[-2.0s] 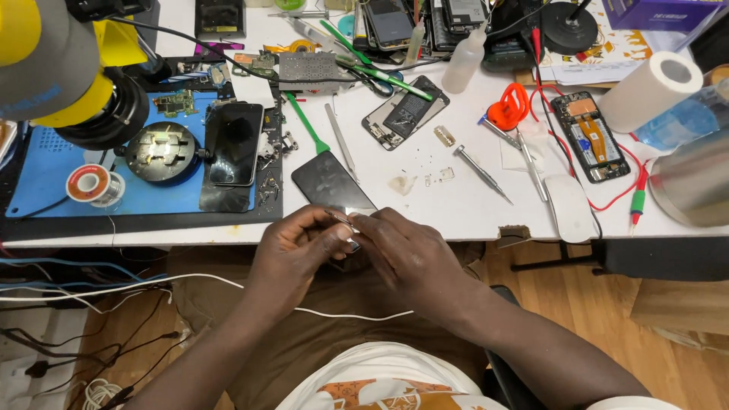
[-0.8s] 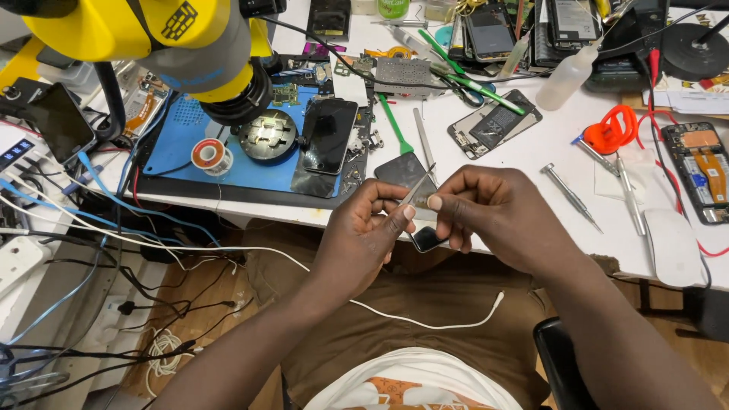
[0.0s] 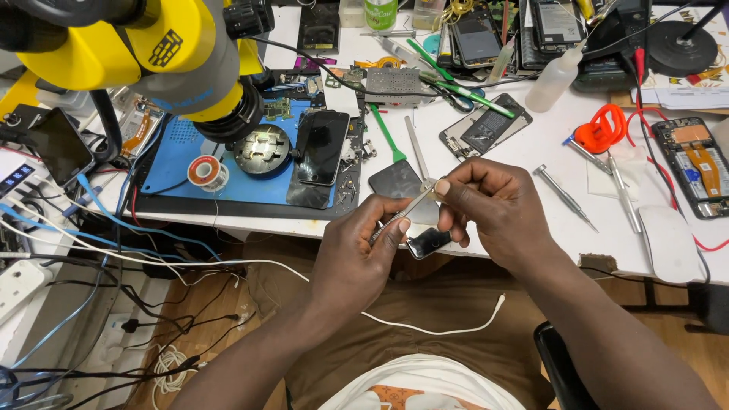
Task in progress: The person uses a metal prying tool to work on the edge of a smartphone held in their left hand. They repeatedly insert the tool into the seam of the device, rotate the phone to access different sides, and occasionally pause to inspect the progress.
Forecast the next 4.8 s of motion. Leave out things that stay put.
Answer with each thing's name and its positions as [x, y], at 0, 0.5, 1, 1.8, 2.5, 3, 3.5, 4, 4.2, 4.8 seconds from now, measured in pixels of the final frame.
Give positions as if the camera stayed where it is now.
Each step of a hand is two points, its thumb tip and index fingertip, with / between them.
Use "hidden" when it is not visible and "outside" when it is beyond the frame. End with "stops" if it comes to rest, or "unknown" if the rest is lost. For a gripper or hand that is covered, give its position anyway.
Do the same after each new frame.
smartphone with black screen and silver edge: [408, 203] [408, 203] [408, 203] [408, 203] [433, 224] [425, 217] [429, 219] stops
long metal tweezers: [401, 213] [408, 206] [412, 250] [442, 286] [541, 187] [538, 227] [544, 238] [539, 241] [543, 219] [540, 234]
small metal shield plate: [432, 188] [561, 114] [542, 148] stops
left hand: [403, 218]/[413, 205] [400, 225]/[410, 213] [411, 234]/[431, 251] [435, 249]/[449, 209] [452, 229]/[455, 204] [425, 221]/[452, 186] [430, 225]/[456, 193] [431, 231]/[459, 198] stops
right hand: [437, 188]/[437, 199] [570, 117]/[567, 119] [455, 199]/[436, 194] [442, 244]/[438, 230] [477, 217]/[487, 198] [473, 224]/[479, 213] [476, 226]/[481, 217] [472, 231]/[475, 221] [474, 222]/[466, 224] [468, 228]/[475, 218]

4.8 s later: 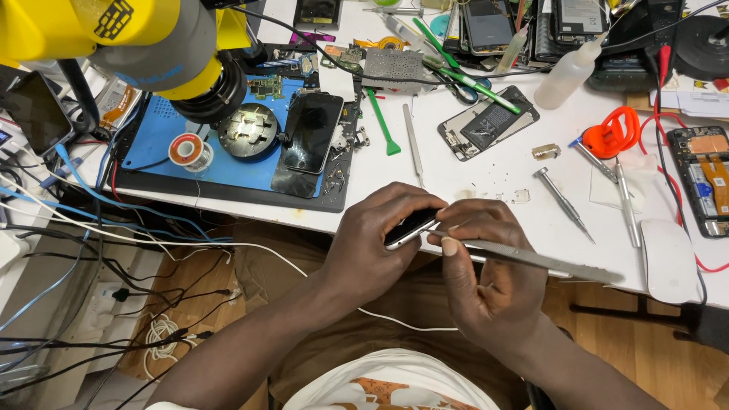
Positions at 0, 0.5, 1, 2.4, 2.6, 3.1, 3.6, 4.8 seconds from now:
smartphone with black screen and silver edge: [411, 227] [407, 239] [409, 241] [414, 243] [410, 242] stops
long metal tweezers: [526, 257] [533, 240] [530, 224] [519, 288] [533, 270] [523, 298] [532, 228] [532, 237]
left hand: [416, 237]/[442, 206] [428, 246]/[444, 220] [417, 248]/[443, 219] [419, 249]/[447, 219] [431, 246]/[445, 218] [420, 246]/[444, 218] [411, 250]/[444, 218] [419, 245]/[442, 216]
right hand: [449, 242]/[458, 233] [452, 243]/[450, 236] [457, 240]/[459, 235] [447, 261]/[452, 255] [453, 254]/[458, 248] [442, 259]/[449, 252] [459, 239]/[460, 236] [459, 239]/[461, 240]

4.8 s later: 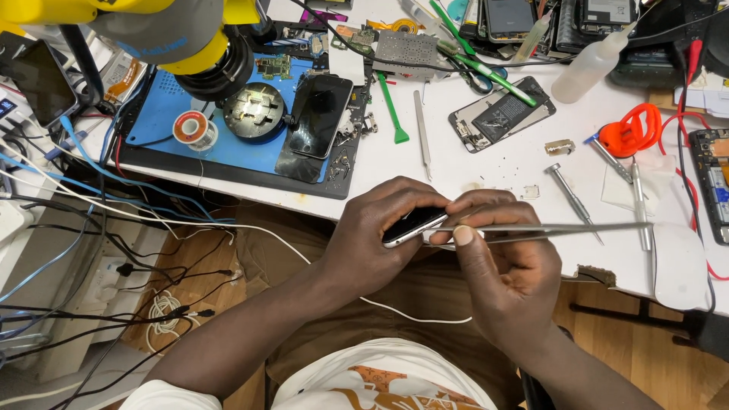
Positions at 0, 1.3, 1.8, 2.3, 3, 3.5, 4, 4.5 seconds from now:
smartphone with black screen and silver edge: [413, 225] [414, 226] [412, 224] [413, 224] [414, 221] [413, 220] [408, 215] [383, 239]
long metal tweezers: [540, 230] [537, 214] [535, 230] [535, 215] [532, 208] [531, 212] [536, 214] [565, 232]
left hand: [422, 234]/[447, 205] [420, 236]/[448, 207] [430, 231]/[447, 204] [418, 231]/[447, 205] [416, 227]/[446, 200] [414, 225]/[444, 200] [409, 218]/[436, 194] [411, 353]/[481, 293]
right hand: [463, 229]/[465, 229] [466, 225]/[465, 223] [459, 229]/[459, 227] [465, 224]/[467, 222] [466, 219]/[467, 217] [461, 220]/[463, 218] [475, 218]/[475, 215] [519, 229]/[556, 215]

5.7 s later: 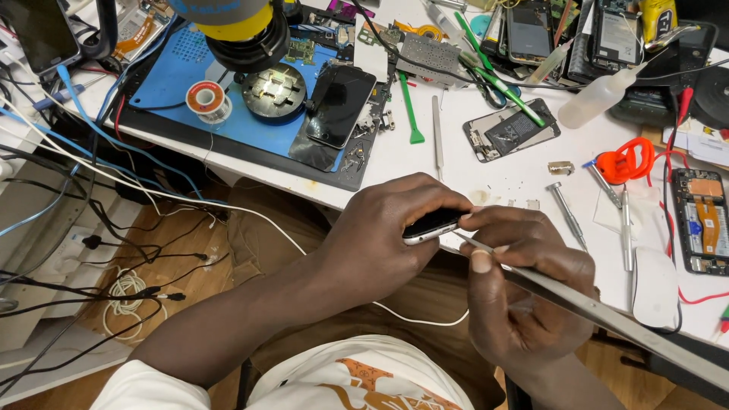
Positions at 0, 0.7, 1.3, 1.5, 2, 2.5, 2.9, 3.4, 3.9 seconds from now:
smartphone with black screen and silver edge: [432, 225] [432, 222] [431, 213] [430, 211] [429, 217] [434, 210] stops
long metal tweezers: [587, 307] [579, 234] [564, 247] [550, 265] [554, 247] [563, 216] [556, 209] [556, 213] [551, 227]
left hand: [431, 239]/[471, 207] [434, 234]/[466, 206] [430, 226]/[465, 198] [430, 224]/[466, 196] [435, 225]/[467, 200] [431, 218]/[470, 196] [428, 216]/[470, 193] [433, 212]/[467, 193] [433, 213]/[466, 194]
right hand: [484, 253]/[510, 255] [471, 227]/[475, 228] [473, 227]/[487, 221] [473, 229]/[479, 227] [476, 227]/[484, 225] [474, 214]/[483, 212] [475, 214]/[486, 210] [470, 217]/[481, 215] [467, 221]/[480, 218]

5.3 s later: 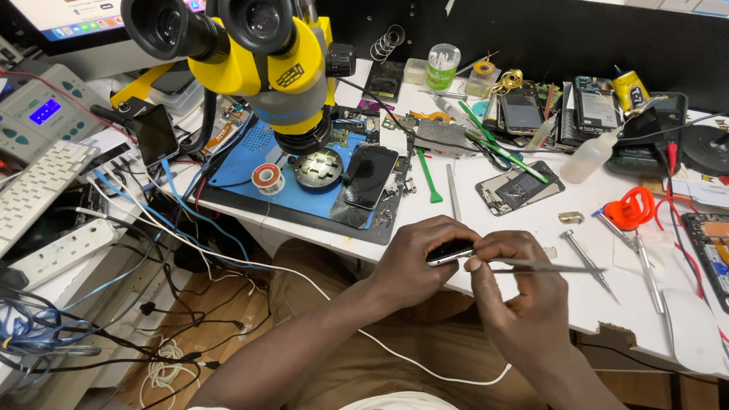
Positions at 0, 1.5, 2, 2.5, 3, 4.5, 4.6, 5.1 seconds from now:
smartphone with black screen and silver edge: [450, 252] [443, 252] [444, 248] [442, 244] [438, 246] [412, 250] [410, 251] [423, 260]
long metal tweezers: [535, 266] [514, 278] [524, 273] [537, 252] [524, 257] [504, 277] [496, 283] [531, 275]
left hand: [447, 265]/[478, 242] [443, 263]/[472, 242] [443, 259]/[471, 239] [439, 256]/[468, 236] [435, 258]/[461, 236] [410, 262]/[438, 239] [410, 262]/[436, 239] [420, 272]/[447, 249]
right hand: [479, 262]/[479, 258] [465, 264]/[469, 260] [471, 260]/[468, 259] [470, 248]/[470, 249] [463, 251]/[468, 250] [436, 263]/[445, 257] [430, 266]/[438, 257] [456, 269]/[465, 268]

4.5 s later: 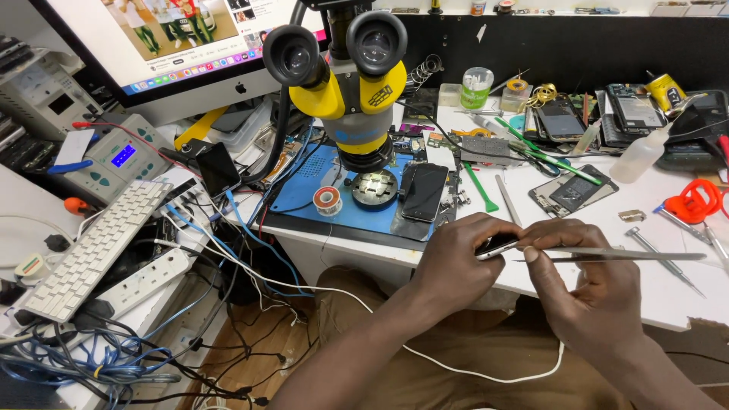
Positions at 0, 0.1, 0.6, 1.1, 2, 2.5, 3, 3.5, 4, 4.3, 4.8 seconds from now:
smartphone with black screen and silver edge: [497, 245] [494, 246] [509, 254] [507, 255] [511, 256] [534, 252] [550, 238] [679, 240] [579, 228] [569, 231] [560, 236]
long metal tweezers: [609, 255] [605, 261] [635, 252] [629, 273] [640, 277] [672, 245] [724, 230] outside outside outside [711, 241]
left hand: [495, 257]/[523, 232] [495, 257]/[520, 232] [507, 266]/[533, 241] [506, 267]/[531, 243] [507, 271]/[540, 240] [531, 263]/[563, 236] [556, 250]/[586, 223] [727, 229]/outside [579, 233]/[611, 210] [568, 241]/[596, 214] [559, 246]/[586, 219]
right hand: [531, 251]/[541, 244] [529, 253]/[537, 243] [550, 256]/[560, 254] [544, 264]/[554, 258] [562, 264]/[559, 260] [599, 241]/[599, 241] [629, 231]/[640, 227] outside [645, 234]/[686, 221] [627, 235]/[667, 225] [609, 234]/[632, 226]

